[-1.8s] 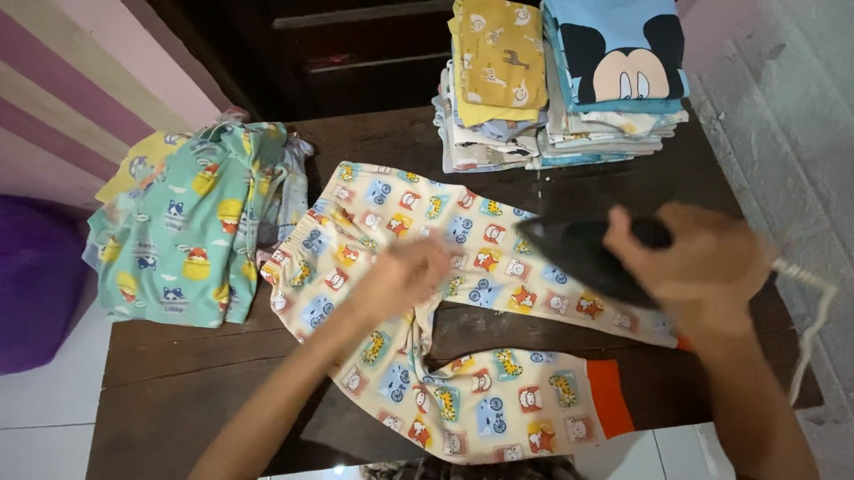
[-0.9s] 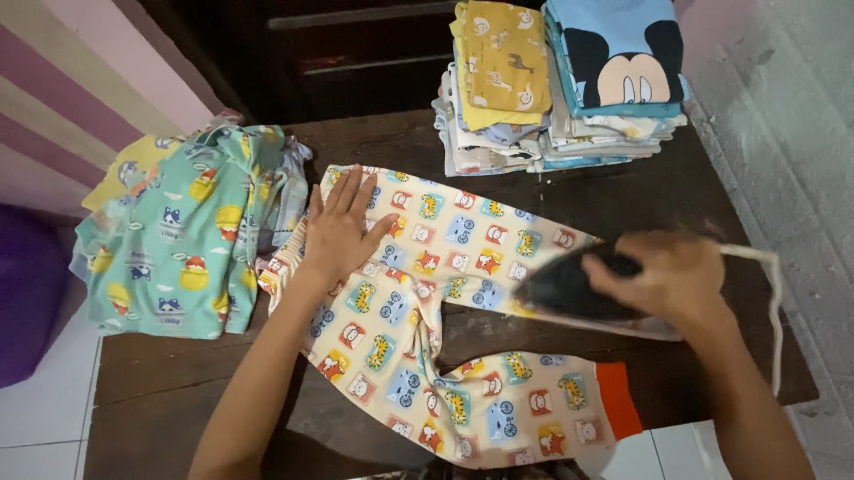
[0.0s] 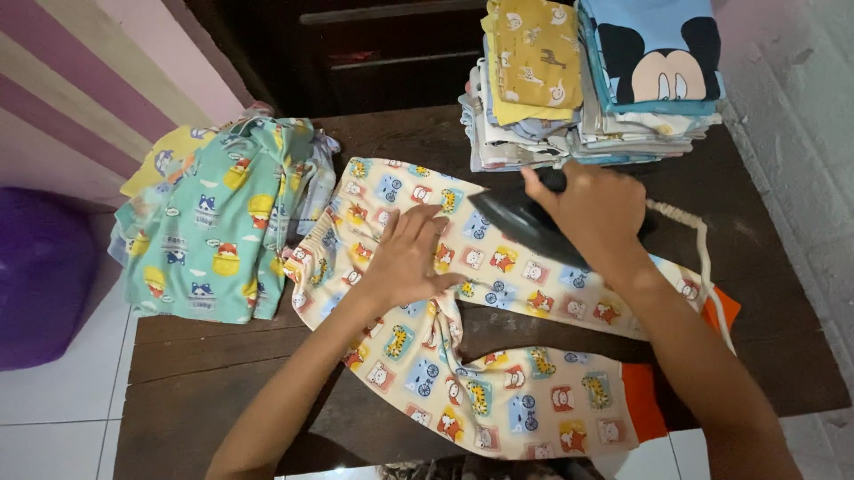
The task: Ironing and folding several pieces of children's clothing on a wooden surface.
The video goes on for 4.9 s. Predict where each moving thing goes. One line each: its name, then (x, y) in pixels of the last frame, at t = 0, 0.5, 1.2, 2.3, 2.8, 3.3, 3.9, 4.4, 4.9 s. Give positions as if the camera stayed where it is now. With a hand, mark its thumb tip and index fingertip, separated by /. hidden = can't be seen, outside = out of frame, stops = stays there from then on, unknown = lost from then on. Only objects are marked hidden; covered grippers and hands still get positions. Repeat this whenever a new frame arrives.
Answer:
black clothes iron: (544, 221) (578, 290) (553, 270) (408, 227) (480, 221) (416, 210) (479, 236) (413, 219) (465, 216)
left hand: (463, 276)/(439, 219) (458, 292)/(437, 221) (410, 267)/(379, 218) (371, 261)/(342, 237) (372, 260)/(370, 222) (375, 265)/(382, 237) (377, 263)/(380, 238) (380, 267)/(376, 257) (378, 268)/(376, 258)
right hand: (523, 180)/(572, 189) (573, 276)/(623, 279) (543, 248)/(598, 251) (371, 213)/(424, 194) (457, 191)/(515, 190) (389, 173)/(441, 172) (454, 211)/(496, 194) (381, 195)/(430, 180) (436, 186)/(488, 183)

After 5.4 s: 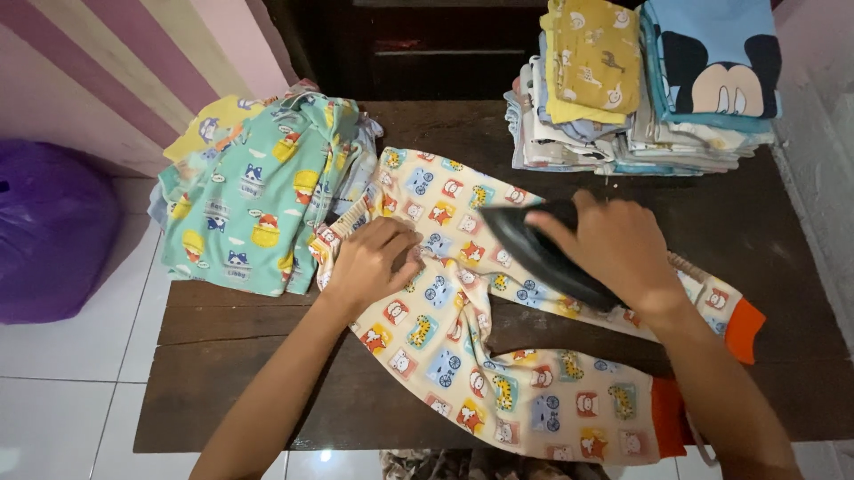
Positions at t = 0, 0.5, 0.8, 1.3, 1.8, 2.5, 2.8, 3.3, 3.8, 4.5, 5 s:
black clothes iron: (551, 253) (503, 247) (464, 224) (465, 218) (467, 216) (544, 262) (532, 238) (527, 251) (629, 254) (602, 296) (504, 250)
left hand: (414, 252)/(414, 241) (407, 236)/(390, 230) (405, 237)/(384, 226) (404, 237)/(392, 225) (406, 239)/(394, 226) (405, 240)/(395, 224) (418, 217)/(409, 203) (423, 189)/(415, 157) (423, 188)/(414, 157) (422, 190)/(416, 158) (403, 187)/(400, 154)
right hand: (537, 217)/(589, 215) (485, 236)/(525, 213) (437, 200)/(488, 184) (440, 197)/(484, 171) (439, 197)/(487, 178) (540, 257)/(568, 241) (520, 216)/(557, 206) (505, 229)/(534, 219) (622, 222)/(664, 232) (608, 308)/(642, 270) (489, 245)/(529, 221)

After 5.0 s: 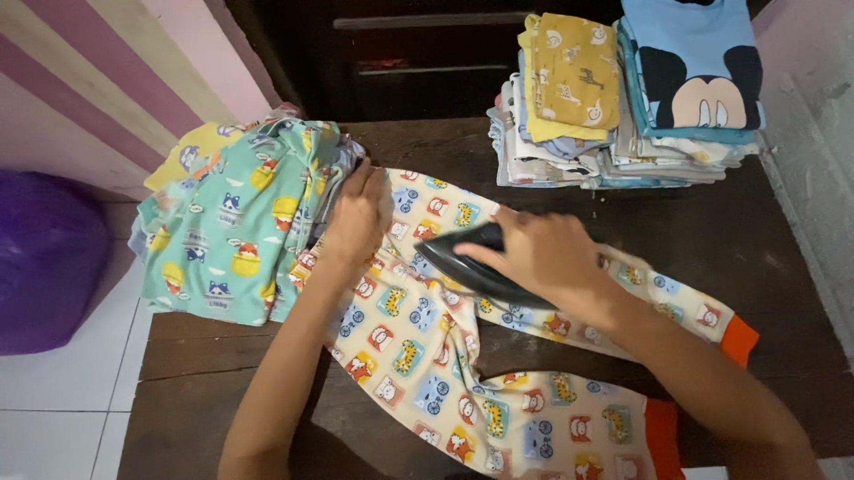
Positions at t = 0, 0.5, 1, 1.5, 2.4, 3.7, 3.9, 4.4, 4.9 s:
black clothes iron: (483, 264) (473, 230) (522, 269) (623, 279) (585, 270) (451, 245) (441, 239) (476, 267) (572, 302)
left hand: (384, 203)/(379, 170) (386, 208)/(388, 174) (390, 205)/(399, 185) (389, 204)/(398, 183) (387, 202)/(392, 184) (375, 213)/(385, 183) (370, 212)/(385, 180) (375, 202)/(384, 184) (394, 216)/(395, 193)
right hand: (467, 261)/(508, 233) (444, 207)/(499, 198) (500, 254)/(545, 235) (608, 250)/(662, 237) (573, 241)/(621, 235) (420, 227)/(467, 203) (405, 222)/(448, 193) (457, 272)/(491, 231) (551, 293)/(593, 267)

